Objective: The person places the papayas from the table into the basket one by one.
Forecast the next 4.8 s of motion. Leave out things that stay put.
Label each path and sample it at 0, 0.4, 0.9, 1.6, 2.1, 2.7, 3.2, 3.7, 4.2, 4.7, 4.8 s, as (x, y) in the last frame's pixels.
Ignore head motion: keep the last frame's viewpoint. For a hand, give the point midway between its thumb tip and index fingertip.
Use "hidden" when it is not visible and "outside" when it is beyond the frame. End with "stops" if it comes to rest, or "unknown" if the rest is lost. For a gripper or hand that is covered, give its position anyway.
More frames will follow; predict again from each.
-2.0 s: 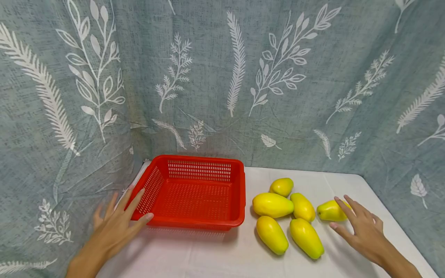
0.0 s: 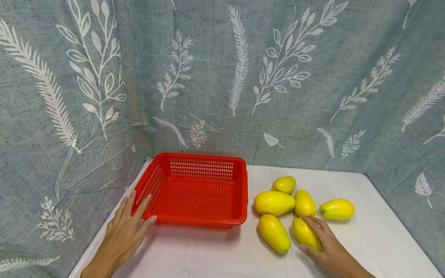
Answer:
yellow papaya: (307, 236) (306, 235) (307, 229) (291, 217) (269, 209) (240, 201) (217, 195) (198, 193) (182, 192) (175, 205) (175, 205)
right hand: (288, 227) (286, 227) (289, 220) (274, 207) (255, 199) (226, 194) (204, 186) (187, 184) (172, 185) stops

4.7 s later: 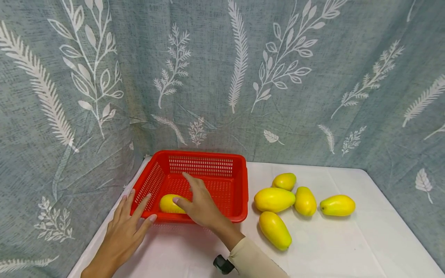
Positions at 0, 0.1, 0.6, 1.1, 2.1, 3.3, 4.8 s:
right hand: (171, 183) (172, 182) (178, 182) (200, 183) (265, 201) (266, 210) (258, 218)

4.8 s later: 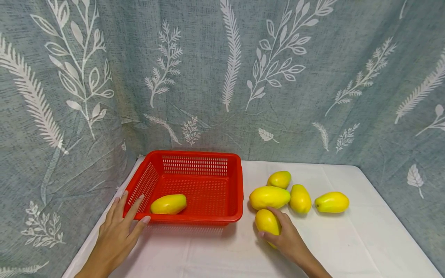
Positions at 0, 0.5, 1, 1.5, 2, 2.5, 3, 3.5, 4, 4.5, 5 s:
yellow papaya: (268, 226) (273, 222) (273, 216) (258, 210) (236, 205) (216, 201) (203, 195) (200, 209) stops
right hand: (253, 217) (258, 209) (258, 204) (243, 198) (222, 194) (203, 189) (191, 184) (188, 183) (190, 184) (205, 185) (233, 191)

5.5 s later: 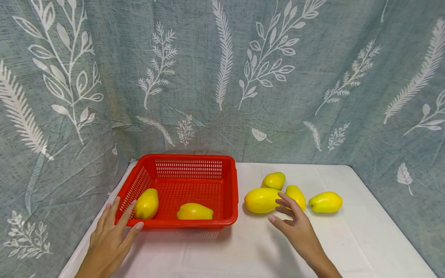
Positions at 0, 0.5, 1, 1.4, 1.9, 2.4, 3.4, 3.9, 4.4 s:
yellow papaya: (325, 202) (325, 202) (325, 202) (325, 202) (325, 202) (327, 199) (325, 200) (327, 200) (326, 192)
right hand: (263, 201) (296, 210) (320, 210) (323, 204) (321, 197) (318, 194) (315, 195) (317, 195) (314, 188)

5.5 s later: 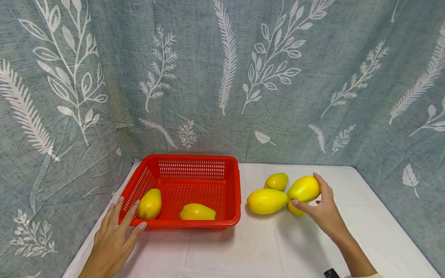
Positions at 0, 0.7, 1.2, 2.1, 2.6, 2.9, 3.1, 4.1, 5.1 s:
yellow papaya: (305, 189) (280, 189) (258, 188) (220, 188) (209, 187) (209, 190) (218, 200) stops
right hand: (293, 184) (269, 184) (247, 184) (210, 184) (199, 182) (200, 181) (202, 180) (227, 182) (271, 187)

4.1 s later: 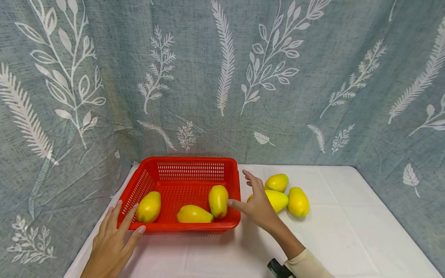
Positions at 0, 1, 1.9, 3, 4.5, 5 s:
right hand: (226, 183) (271, 188) (297, 201) (287, 194) stops

